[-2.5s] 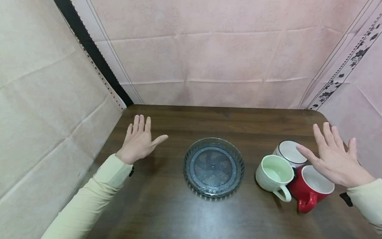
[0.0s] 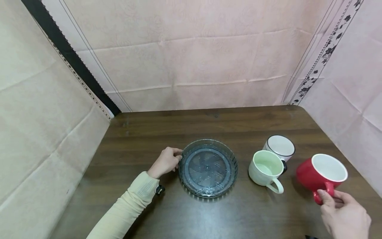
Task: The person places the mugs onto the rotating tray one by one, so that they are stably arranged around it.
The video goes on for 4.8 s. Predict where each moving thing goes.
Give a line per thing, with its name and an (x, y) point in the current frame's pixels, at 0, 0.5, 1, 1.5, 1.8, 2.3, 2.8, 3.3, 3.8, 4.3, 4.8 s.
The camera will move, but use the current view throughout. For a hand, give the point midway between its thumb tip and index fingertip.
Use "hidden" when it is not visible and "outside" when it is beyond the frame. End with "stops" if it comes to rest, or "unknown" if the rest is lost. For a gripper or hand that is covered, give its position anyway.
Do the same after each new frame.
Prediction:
red mug with white interior: (321, 174) (316, 139) (201, 141) (197, 145) (192, 146) stops
pale green mug: (266, 168) (266, 168) (266, 168) (266, 168) (266, 168) (266, 168) (266, 168) (267, 172) (254, 169) (227, 172) (212, 171)
right hand: (327, 190) (316, 164) (210, 159) (201, 162) (212, 158) (281, 176) (274, 182) (282, 184) (274, 181) (247, 181) (230, 178)

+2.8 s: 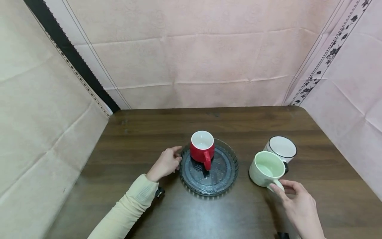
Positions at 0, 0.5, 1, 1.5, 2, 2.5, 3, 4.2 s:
pale green mug: (267, 169) (267, 174) (256, 171) (228, 173) (213, 172) (205, 174) stops
right hand: (275, 183) (283, 186) (275, 184) (248, 183) (231, 179) (222, 179) (232, 173) (282, 165)

